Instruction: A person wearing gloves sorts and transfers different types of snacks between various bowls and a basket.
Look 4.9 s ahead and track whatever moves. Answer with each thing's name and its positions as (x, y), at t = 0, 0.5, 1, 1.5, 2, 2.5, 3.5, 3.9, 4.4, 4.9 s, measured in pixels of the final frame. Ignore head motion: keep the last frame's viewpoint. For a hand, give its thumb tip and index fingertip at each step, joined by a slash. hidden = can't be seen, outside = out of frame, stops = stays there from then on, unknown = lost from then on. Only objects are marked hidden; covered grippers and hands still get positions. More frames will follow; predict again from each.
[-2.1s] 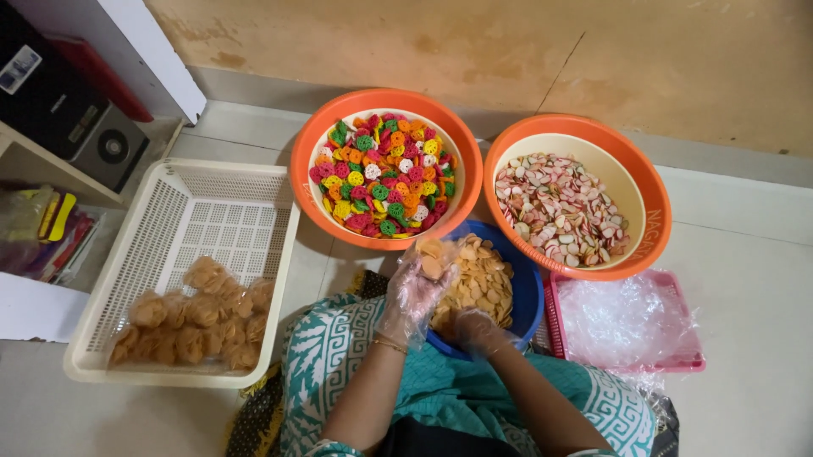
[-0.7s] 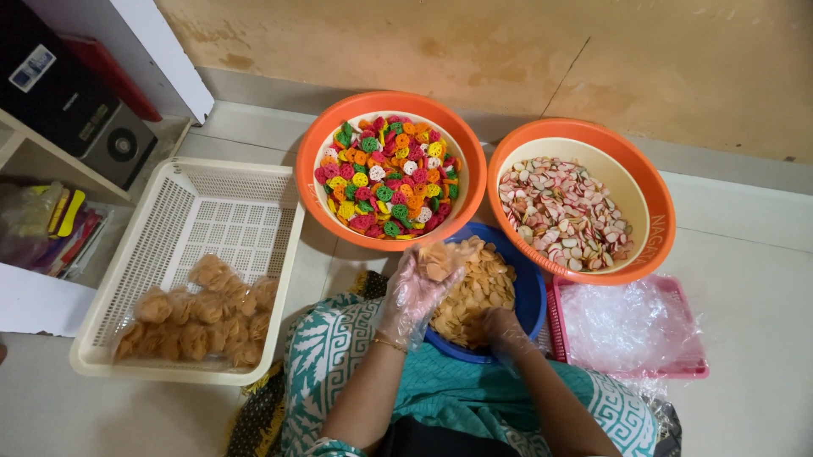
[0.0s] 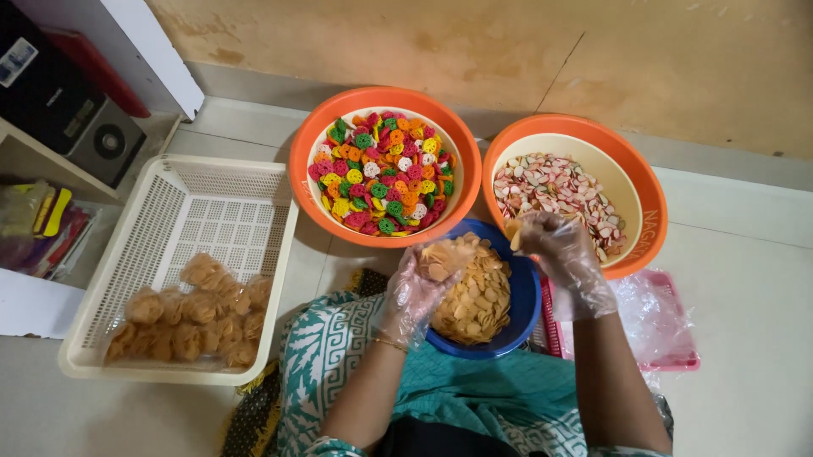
handful of tan chips: (516, 232) (473, 242) hidden hidden hidden hidden hidden hidden hidden hidden
handful of tan chips: hidden hidden hidden hidden hidden hidden (512, 231) (472, 225) hidden hidden
left hand: (411, 251)/(418, 243) (423, 249)/(430, 245) (424, 249)/(435, 243) (420, 247)/(425, 242) (409, 247)/(417, 238) (410, 247)/(418, 236) (408, 249)/(418, 239) (415, 247)/(421, 242) (420, 251)/(431, 245) (422, 249)/(434, 245)
right hand: (515, 234)/(519, 228) (476, 245)/(471, 237) (469, 245)/(462, 241) (470, 222)/(469, 212) (427, 326)/(462, 318) (450, 338)/(472, 320) (499, 235)/(505, 224) (466, 241)/(458, 221) (484, 237)/(472, 228) (464, 233)/(460, 234)

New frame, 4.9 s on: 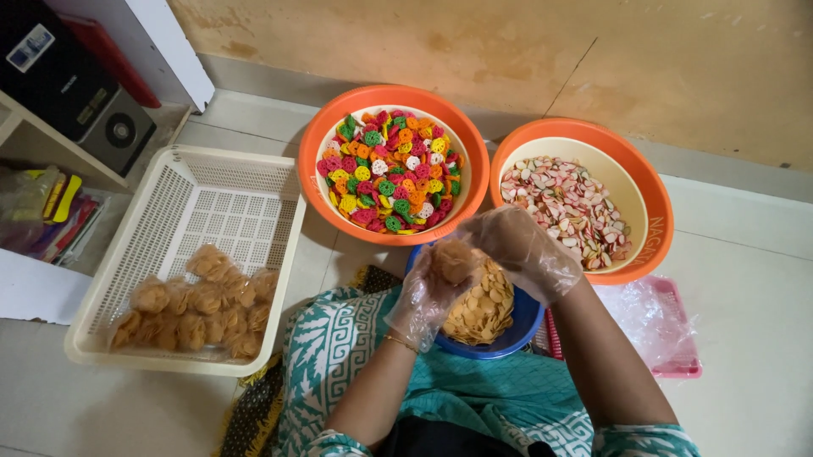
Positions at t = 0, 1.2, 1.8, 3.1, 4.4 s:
small clear bag of tan chips: (453, 261) (439, 254) (437, 259) (451, 260) (442, 255)
left hand: (430, 247)/(442, 243) (406, 243)/(421, 235) (409, 243)/(423, 236) (425, 246)/(443, 245) (413, 241)/(431, 238)
right hand: (473, 232)/(469, 233) (451, 324)/(460, 322) (487, 262)/(488, 277) (469, 221)/(459, 216) (460, 325)/(469, 327)

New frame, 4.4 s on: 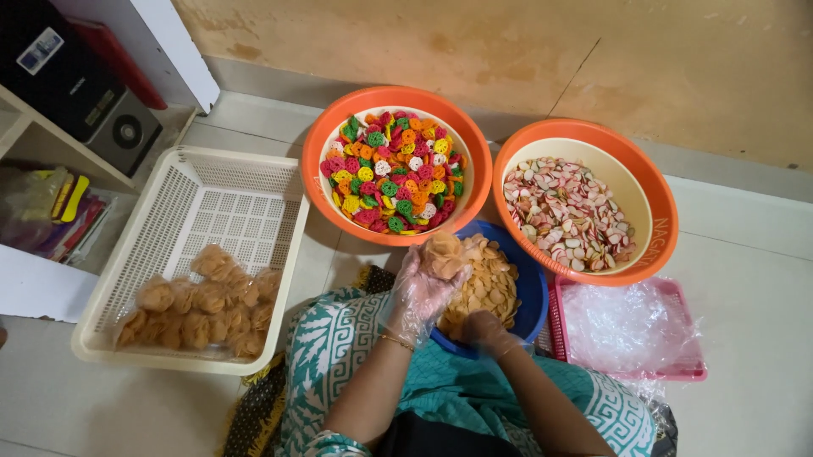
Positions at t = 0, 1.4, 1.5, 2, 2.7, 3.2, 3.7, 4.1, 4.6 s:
handful of tan chips: hidden hidden hidden hidden hidden hidden hidden (513, 237) (461, 239)
right hand: (462, 327)/(472, 329) (480, 239)/(471, 236) (470, 240)/(463, 240) (475, 235)/(461, 231) (430, 331)/(464, 304) (454, 321)/(473, 318) (487, 312)/(488, 304) (494, 236)/(506, 236) (460, 252)/(456, 244)

